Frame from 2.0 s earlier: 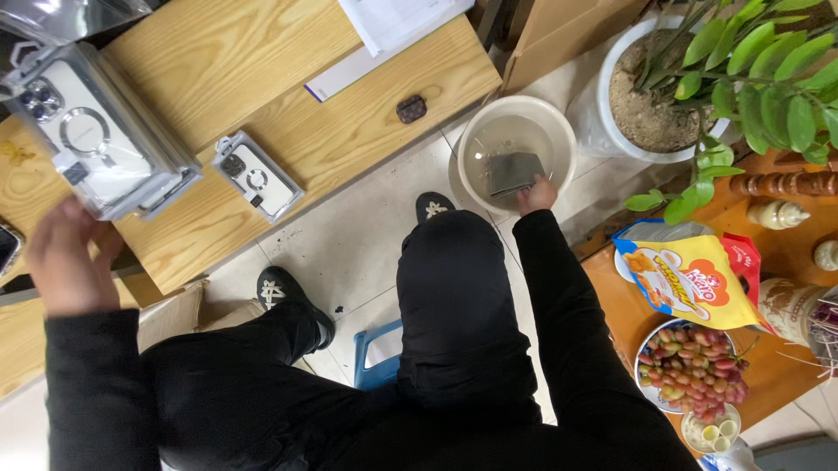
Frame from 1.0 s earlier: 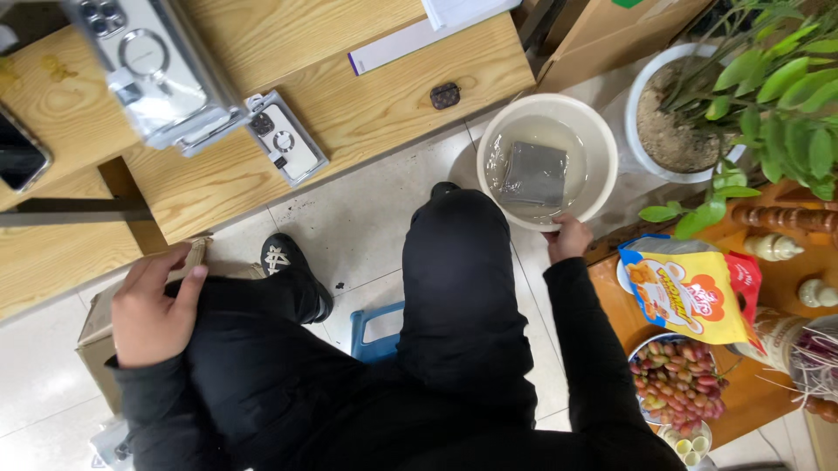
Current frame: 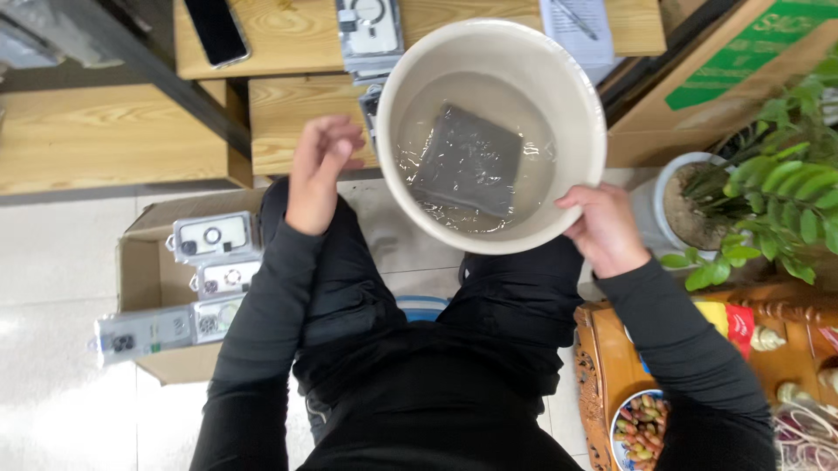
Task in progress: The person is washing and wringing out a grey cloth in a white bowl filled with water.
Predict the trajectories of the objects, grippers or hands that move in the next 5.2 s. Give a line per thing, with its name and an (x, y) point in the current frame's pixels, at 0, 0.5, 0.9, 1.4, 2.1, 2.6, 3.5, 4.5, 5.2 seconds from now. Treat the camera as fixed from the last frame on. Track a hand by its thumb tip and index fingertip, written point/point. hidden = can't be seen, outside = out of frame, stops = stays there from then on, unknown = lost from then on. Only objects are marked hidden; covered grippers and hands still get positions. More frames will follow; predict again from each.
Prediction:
white plastic bowl: (491, 135) (437, 189) (439, 199) stops
grey cloth: (469, 161) (430, 207) (434, 206) (432, 203) (438, 200) (440, 192) (431, 197) (442, 198) (434, 191)
left hand: (347, 147)/(345, 125) (360, 161)/(358, 129) (368, 172)/(367, 143) (366, 190)/(358, 161) (426, 202)/(422, 204) (431, 188)/(422, 192) (433, 185)/(421, 188) (441, 162)/(446, 178) (414, 157)/(414, 175)
right hand: (554, 201)/(561, 188) (488, 237)/(492, 230) (507, 258)/(510, 274) (429, 249)/(425, 239) (456, 207)/(462, 200) (456, 181)/(466, 183) (450, 174)/(461, 187) (450, 156)/(441, 175) (455, 155)/(450, 168)

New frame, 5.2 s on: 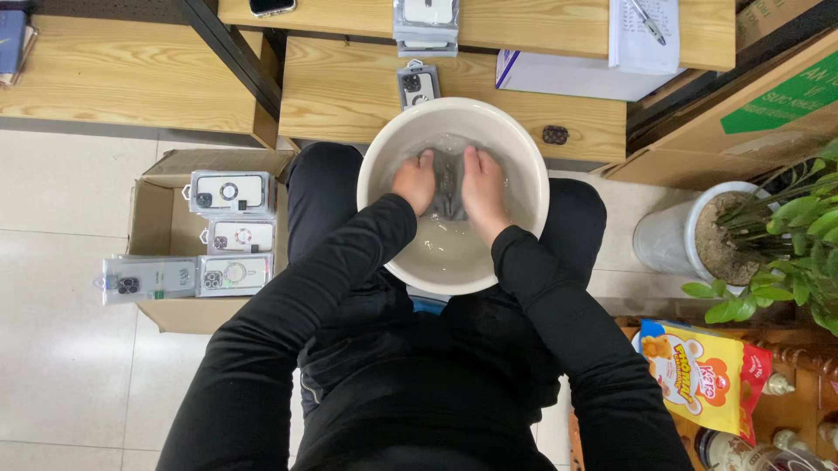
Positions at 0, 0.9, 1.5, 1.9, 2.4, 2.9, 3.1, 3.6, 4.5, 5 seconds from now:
left hand: (430, 151)/(428, 169) (447, 157)/(461, 171) (437, 171)/(419, 167) (438, 147)/(428, 156) (449, 146)/(453, 172) (448, 155)/(449, 176) (443, 163)/(433, 171) (455, 155)/(456, 175) (456, 151)/(468, 176) (447, 149)/(436, 165)
right hand: (473, 152)/(466, 165) (455, 152)/(449, 169) (457, 162)/(468, 176) (474, 144)/(465, 166) (464, 141)/(452, 157) (456, 162)/(451, 183) (451, 177)/(462, 192) (465, 145)/(457, 168) (465, 142)/(451, 155) (465, 166)/(476, 186)

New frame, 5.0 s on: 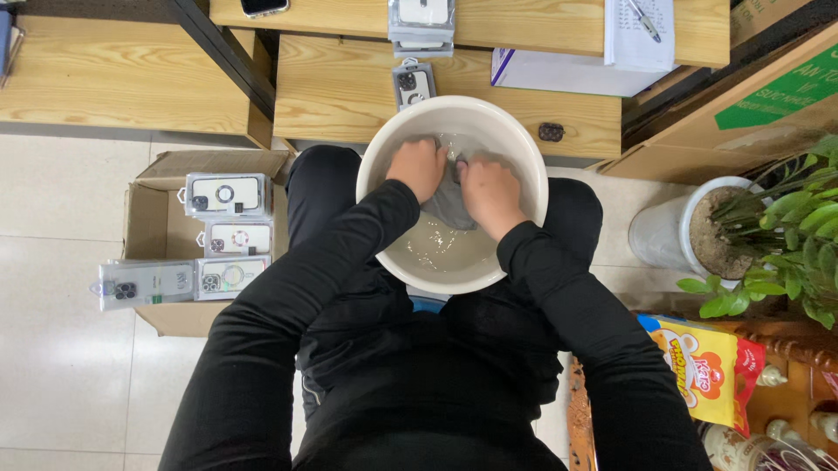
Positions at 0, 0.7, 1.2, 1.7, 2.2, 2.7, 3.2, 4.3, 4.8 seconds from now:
grey cloth: (450, 194) (451, 176) (454, 186) (444, 193) (446, 198) (455, 180) (442, 181) (446, 189) (448, 185)
left hand: (445, 149)/(434, 165) (452, 142)/(448, 151) (453, 169)/(459, 183) (440, 152)/(448, 162) (434, 177)/(423, 177) (432, 170)/(424, 161) (450, 156)/(436, 168) (437, 173)/(422, 170) (445, 154)/(448, 169)
right hand: (464, 166)/(475, 185) (461, 155)/(456, 164) (462, 150)/(456, 169) (448, 162)/(440, 184) (451, 179)/(463, 180) (464, 156)/(469, 162) (465, 162)/(459, 156) (456, 175)/(463, 173) (459, 144)/(456, 159)

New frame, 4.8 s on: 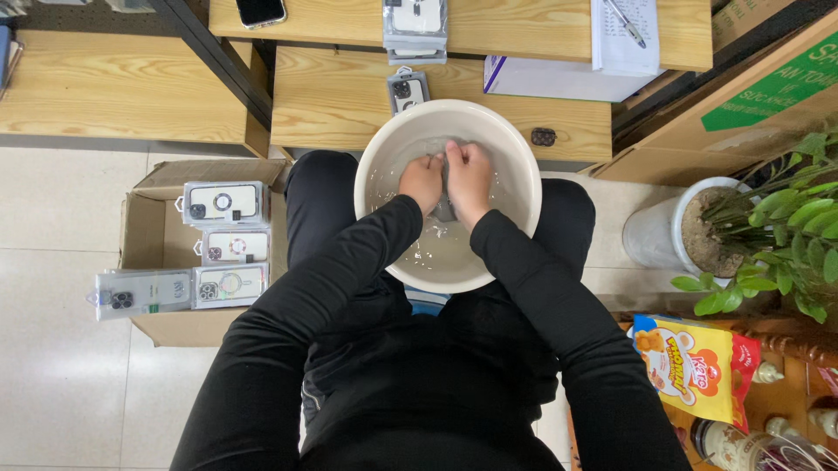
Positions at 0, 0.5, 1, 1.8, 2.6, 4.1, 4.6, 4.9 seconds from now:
left hand: (440, 156)/(444, 171) (442, 157)/(451, 166) (435, 180)/(425, 188) (448, 149)/(458, 169) (435, 169)/(425, 175) (432, 157)/(437, 167) (437, 183)/(422, 180) (426, 186)/(416, 183)
right hand: (454, 147)/(451, 161) (454, 165)/(446, 174) (457, 168)/(466, 180) (466, 135)/(456, 158) (457, 164)/(466, 181) (441, 175)/(439, 197) (450, 177)/(462, 181) (457, 182)/(464, 178)

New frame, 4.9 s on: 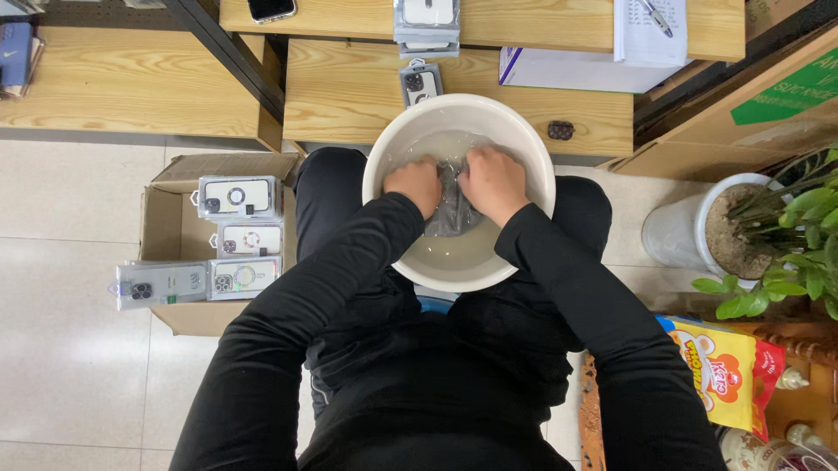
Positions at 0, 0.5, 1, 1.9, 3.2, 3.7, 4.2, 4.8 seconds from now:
grey cloth: (452, 199) (456, 188) (463, 169) (455, 190) (463, 155) (459, 163) (461, 172) (465, 171)
left hand: (435, 183)/(425, 180) (445, 159)/(439, 150) (424, 124)/(451, 139) (455, 165)/(462, 155) (473, 144)/(485, 133) (444, 162)/(467, 128) (466, 183)/(475, 149) (443, 201)/(460, 154)
right hand: (467, 179)/(475, 175) (462, 180)/(460, 167) (475, 160)/(477, 154) (462, 195)/(463, 185) (488, 183)/(516, 144) (457, 201)/(476, 155) (457, 182)/(469, 156) (441, 200)/(448, 190)

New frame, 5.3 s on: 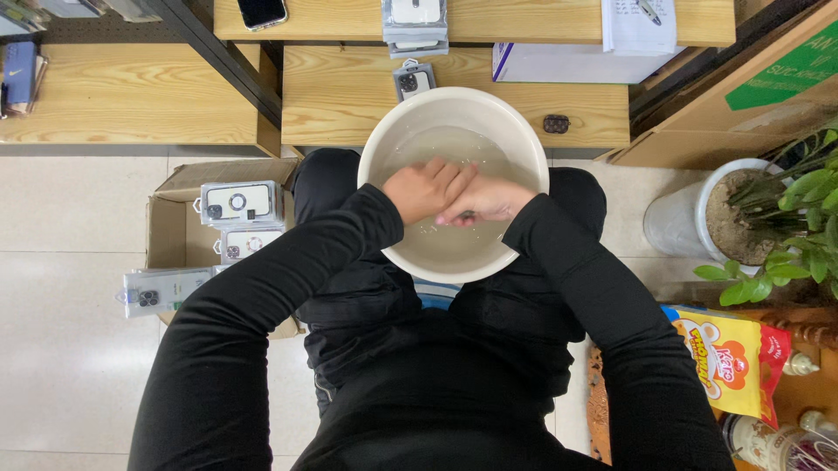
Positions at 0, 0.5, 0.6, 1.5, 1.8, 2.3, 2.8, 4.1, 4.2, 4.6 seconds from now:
grey cloth: (461, 203) (448, 183) (447, 184) (461, 154) (475, 171) (440, 175) (437, 175) (443, 181) (441, 184) (435, 172)
left hand: (460, 190)/(464, 178) (437, 177)/(436, 177) (441, 188)/(435, 182) (446, 189)/(451, 140) (461, 175)/(482, 153) (439, 180)/(430, 172) (451, 195)/(436, 188) (447, 187)/(436, 181) stops
right hand: (439, 232)/(442, 222) (449, 189)/(451, 190) (450, 189)/(454, 192) (478, 177)/(481, 166) (454, 199)/(469, 179) (435, 181)/(457, 188) (450, 160)/(454, 174) (443, 190)/(455, 200) (443, 184)/(454, 195) (444, 160)/(448, 168)

